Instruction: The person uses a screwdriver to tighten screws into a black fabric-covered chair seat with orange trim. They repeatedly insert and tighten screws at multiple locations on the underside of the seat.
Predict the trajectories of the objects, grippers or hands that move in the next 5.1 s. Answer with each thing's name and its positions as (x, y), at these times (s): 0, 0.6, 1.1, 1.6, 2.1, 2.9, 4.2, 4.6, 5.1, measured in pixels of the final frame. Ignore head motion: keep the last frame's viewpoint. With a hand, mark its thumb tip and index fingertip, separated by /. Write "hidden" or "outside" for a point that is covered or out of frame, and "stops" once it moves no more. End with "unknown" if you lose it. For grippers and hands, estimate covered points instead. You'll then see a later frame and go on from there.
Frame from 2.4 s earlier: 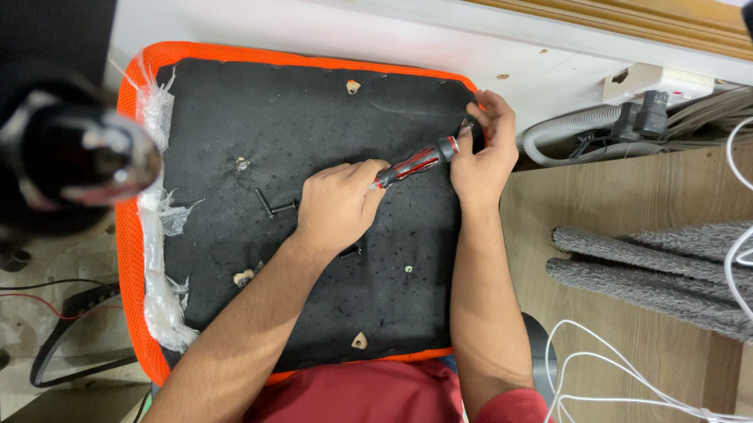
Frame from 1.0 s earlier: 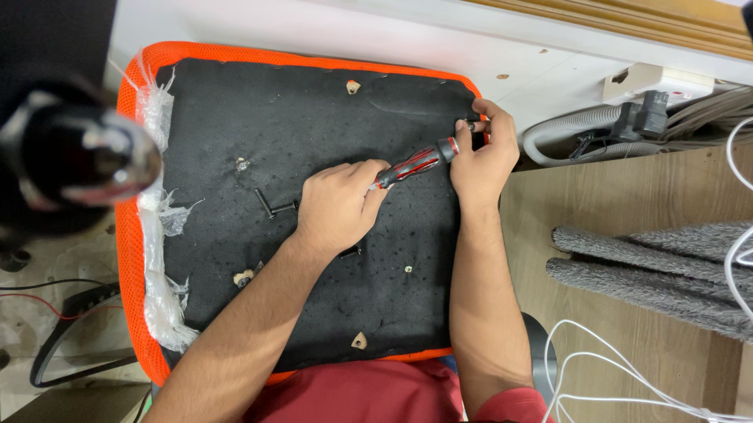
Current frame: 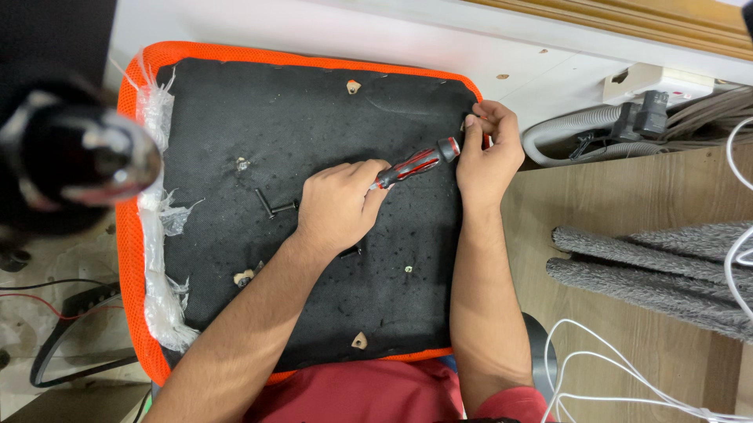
red and black screwdriver: (402, 170) (402, 170) (403, 171) (401, 168) (388, 157) (416, 150) (434, 150) (413, 157) (424, 158)
left hand: (386, 180)/(386, 172) (385, 181)/(385, 173) (386, 181)/(386, 173) (387, 182)/(386, 168) (383, 167)/(375, 160) (383, 177)/(382, 170) (379, 182)/(386, 150) (377, 184)/(389, 154) (386, 193)/(386, 173)
right hand: (473, 117)/(484, 106) (464, 120)/(484, 106) (462, 127)/(478, 105) (429, 131)/(439, 116) (389, 168)/(379, 157) (434, 141)/(416, 146) (418, 152)/(430, 128) (398, 162)/(412, 134) (407, 163)/(420, 134)

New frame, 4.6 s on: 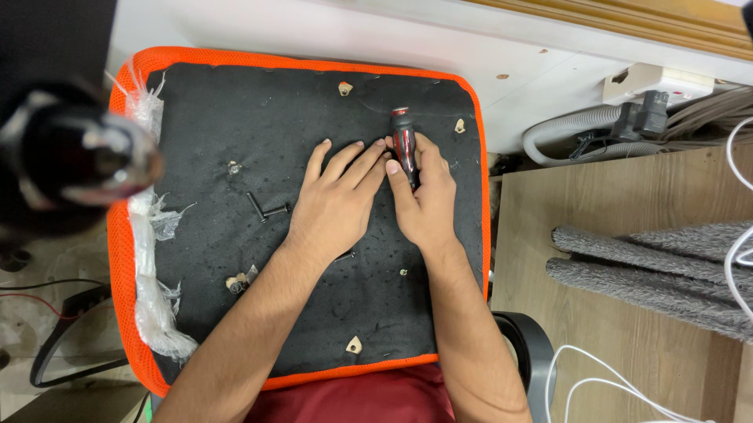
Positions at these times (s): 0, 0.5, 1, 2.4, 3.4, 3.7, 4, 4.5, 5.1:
red and black screwdriver: (407, 159) (419, 159) (441, 165) (458, 129) (363, 221) stops
left hand: (371, 186)/(383, 155) (381, 194)/(381, 174) (388, 201)/(389, 173) (390, 205)/(388, 170) (370, 177)/(369, 165) (374, 183)/(374, 171) (378, 189)/(377, 175) (359, 177)/(351, 155) (237, 148)/(192, 107)
right hand: (392, 163)/(406, 135) (401, 164)/(414, 135) (423, 172)/(438, 143) (421, 148)/(436, 127) (378, 197)/(382, 195) (404, 168)/(407, 154) (394, 172)/(400, 159) (402, 168)/(406, 162) (400, 165)/(416, 169)

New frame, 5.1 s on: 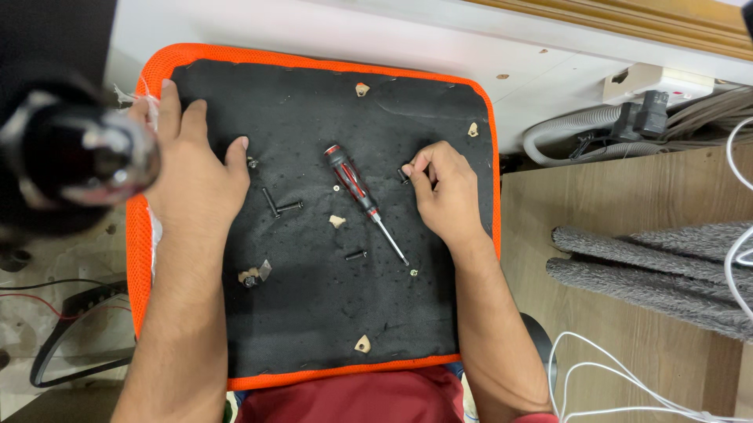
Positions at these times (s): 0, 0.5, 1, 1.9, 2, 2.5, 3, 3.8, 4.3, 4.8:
red and black screwdriver: (365, 200) (365, 200) (365, 200) (360, 193) (360, 193) (375, 184) (367, 190) (402, 192) (394, 174) (396, 180)
black chair seat with orange trim: (314, 216) (335, 226) (328, 225) stops
left hand: (244, 148)/(200, 107) (270, 164)/(231, 129) (330, 170)/(305, 141) (340, 187)/(333, 175) (340, 187)/(332, 183) (353, 213)/(350, 195) (346, 209)/(341, 199) (339, 204)/(338, 192) (285, 177)/(282, 155) (257, 183)/(252, 174)
right hand: (407, 167)/(423, 170) (429, 179)/(448, 177) (399, 176)/(407, 161) (342, 204)/(358, 166) (344, 203)/(360, 167) (376, 192)/(388, 168) (357, 201)/(374, 161) (415, 173)/(424, 165) (390, 186)/(404, 169) (384, 191)/(404, 170)

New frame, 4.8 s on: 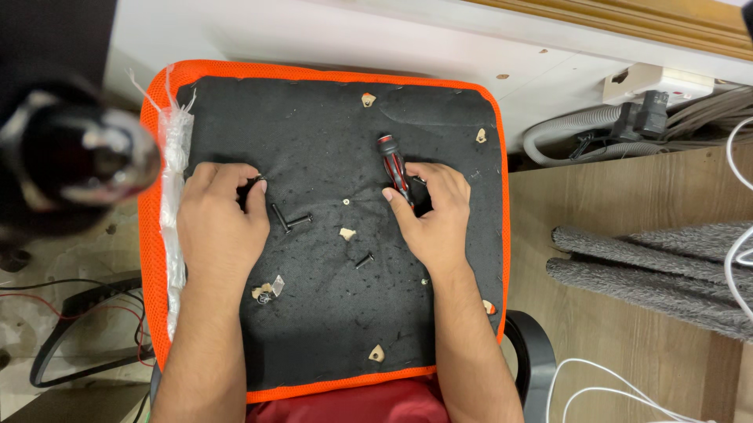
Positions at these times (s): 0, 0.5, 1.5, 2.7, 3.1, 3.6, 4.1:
red and black screwdriver: (400, 182) (402, 178) (421, 180) (197, 171) (201, 162) (208, 172) (208, 170)
left hand: (258, 184)/(253, 175) (266, 180)/(258, 185) (347, 227)/(334, 206) (237, 177)/(239, 178) (240, 171)/(240, 177) stops
right hand: (386, 192)/(406, 170) (391, 191)/(408, 170) (429, 192)/(434, 156) (403, 224)/(371, 197) stops

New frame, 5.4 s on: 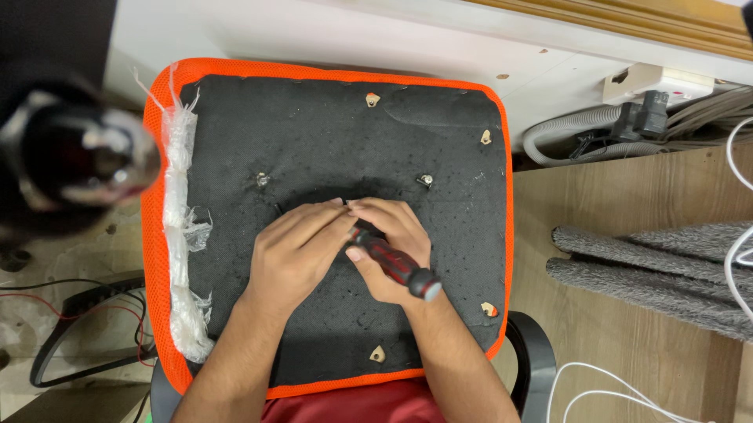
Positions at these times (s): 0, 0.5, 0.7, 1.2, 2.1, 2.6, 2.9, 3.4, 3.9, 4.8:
red and black screwdriver: (388, 258) (426, 234) (413, 240) (412, 245) (390, 238) (400, 214) (410, 219) (415, 226) (406, 229) (402, 221)
left hand: (348, 228)/(351, 213) (358, 226)/(351, 193) (356, 227)/(351, 195) (355, 221)/(351, 194) (351, 226)/(347, 195) (360, 223)/(349, 193) (363, 227)/(350, 192) (362, 228)/(348, 191) (363, 228)/(349, 191) (349, 209)/(345, 185)
right hand: (347, 245)/(357, 209) (392, 228)/(399, 210) (373, 227)/(382, 211) (370, 232)/(378, 214) (341, 228)/(364, 198) (379, 218)/(406, 168) (449, 247)/(428, 203) (449, 228)/(419, 219) (453, 254)/(410, 219) (446, 250)/(406, 201)

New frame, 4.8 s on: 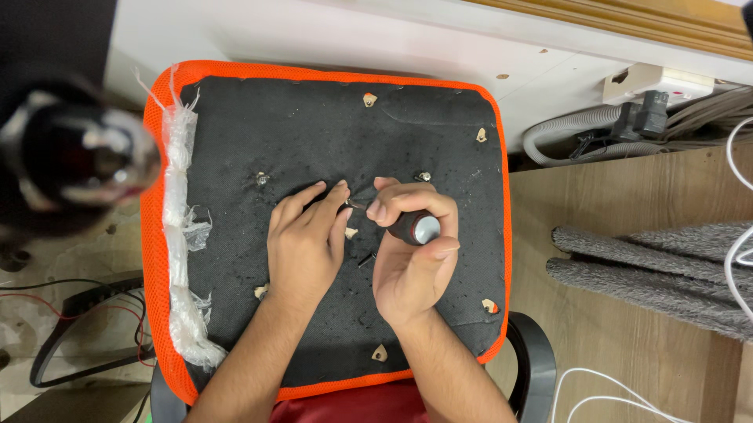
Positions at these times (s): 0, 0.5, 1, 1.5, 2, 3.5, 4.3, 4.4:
red and black screwdriver: (400, 221) (413, 216) (461, 191) (456, 189) (457, 184) (472, 189) (382, 165) (378, 165)
small silver screw: (348, 202) (348, 198) (347, 195) (363, 209) (359, 189) (377, 183) (372, 174) (371, 178)
left hand: (348, 210)/(343, 185) (346, 198)/(346, 199) (352, 195)/(346, 182) (360, 207)/(357, 199) (358, 191)/(357, 181) (378, 184)/(373, 173) (371, 182)/(330, 123) (371, 183)/(325, 123)
right hand: (444, 249)/(404, 200) (371, 208)/(376, 182) (424, 187)/(425, 173) (420, 188)/(422, 175) (417, 183)/(420, 176) (426, 183)/(432, 172) (388, 198)/(401, 157) (386, 198)/(397, 158)

